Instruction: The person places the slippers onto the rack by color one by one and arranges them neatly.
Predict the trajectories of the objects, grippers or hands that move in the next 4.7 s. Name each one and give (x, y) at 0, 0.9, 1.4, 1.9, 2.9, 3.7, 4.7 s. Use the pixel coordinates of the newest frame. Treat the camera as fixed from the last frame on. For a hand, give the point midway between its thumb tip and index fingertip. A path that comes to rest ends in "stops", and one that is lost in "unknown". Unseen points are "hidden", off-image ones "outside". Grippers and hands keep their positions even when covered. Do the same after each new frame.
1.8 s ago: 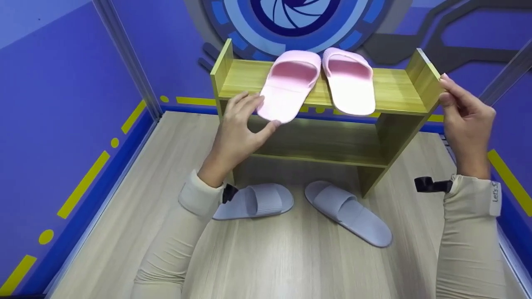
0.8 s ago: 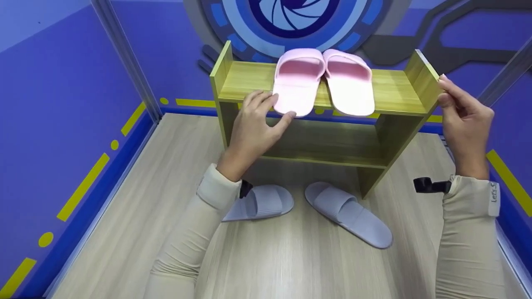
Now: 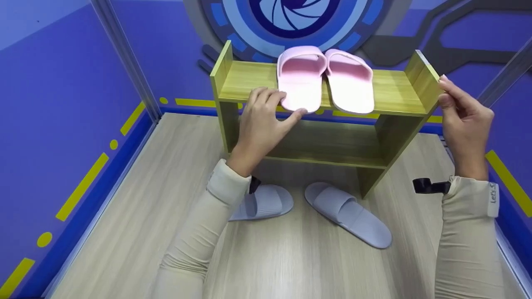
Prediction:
left hand: (299, 108) (295, 104) (283, 97) (239, 77) (223, 77) stops
right hand: (442, 92) (441, 91) (449, 93) (450, 125) (384, 203) (372, 220) (370, 230)

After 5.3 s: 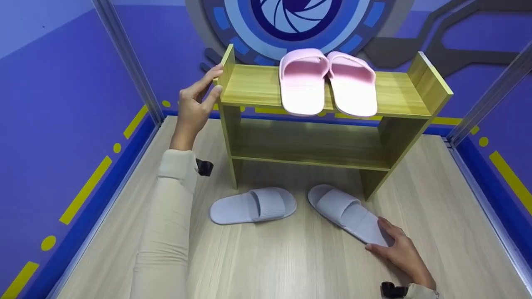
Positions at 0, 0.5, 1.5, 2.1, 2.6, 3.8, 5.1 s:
gray slipper: (350, 216) (349, 217) (350, 214) (352, 209) (352, 205) (348, 177) (336, 151)
right hand: (375, 234) (375, 233) (379, 231) (383, 226) (385, 220) (383, 202) (354, 177)

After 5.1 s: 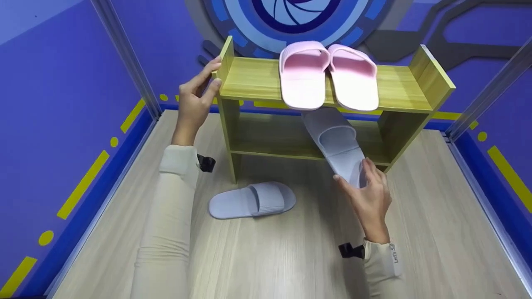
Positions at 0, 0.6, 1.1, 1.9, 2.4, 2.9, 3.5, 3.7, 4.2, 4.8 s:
left hand: (224, 75) (224, 75) (224, 76) (224, 76) (224, 76) (224, 76) (224, 76) (225, 75) (224, 75) (219, 94)
right hand: (354, 172) (349, 168) (348, 169) (350, 177) (343, 174) (339, 170) (340, 169) (340, 169) (342, 168) (367, 155)

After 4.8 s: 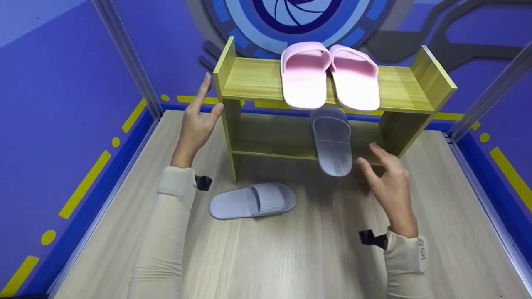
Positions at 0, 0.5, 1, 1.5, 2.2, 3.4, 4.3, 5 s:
gray slipper: (253, 201) (253, 201) (253, 201) (253, 201) (252, 201) (251, 202) (254, 200) (260, 190)
left hand: (220, 94) (225, 139) (226, 176) (232, 203) (232, 210) (231, 208) (231, 205) (233, 197)
right hand: (368, 156) (414, 132) (455, 105) (465, 89) (454, 84) (447, 88) stops

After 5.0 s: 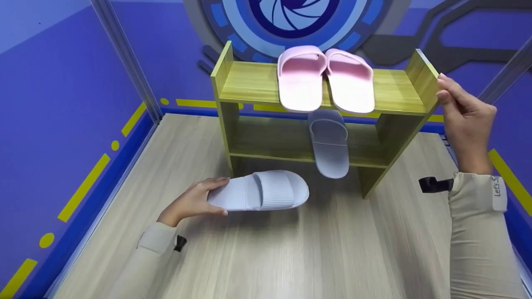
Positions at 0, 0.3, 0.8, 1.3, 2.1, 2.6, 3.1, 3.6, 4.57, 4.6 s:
gray slipper: (257, 192) (260, 184) (263, 173) (266, 159) (275, 141) (277, 135) (275, 134) (275, 136) (279, 141) (279, 141)
left hand: (231, 199) (232, 195) (236, 188) (240, 179) (256, 165) (264, 155) (264, 152) (264, 155) (270, 162) (270, 163)

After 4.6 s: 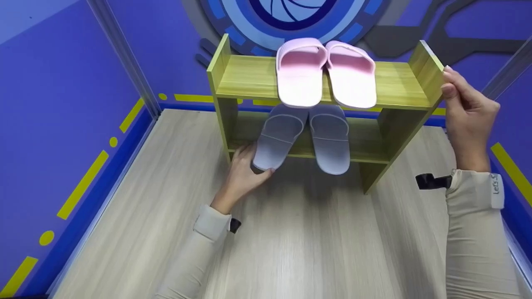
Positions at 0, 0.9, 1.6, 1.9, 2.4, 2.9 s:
left hand: (269, 159) (274, 159) (277, 161) (278, 162) (282, 162) unknown

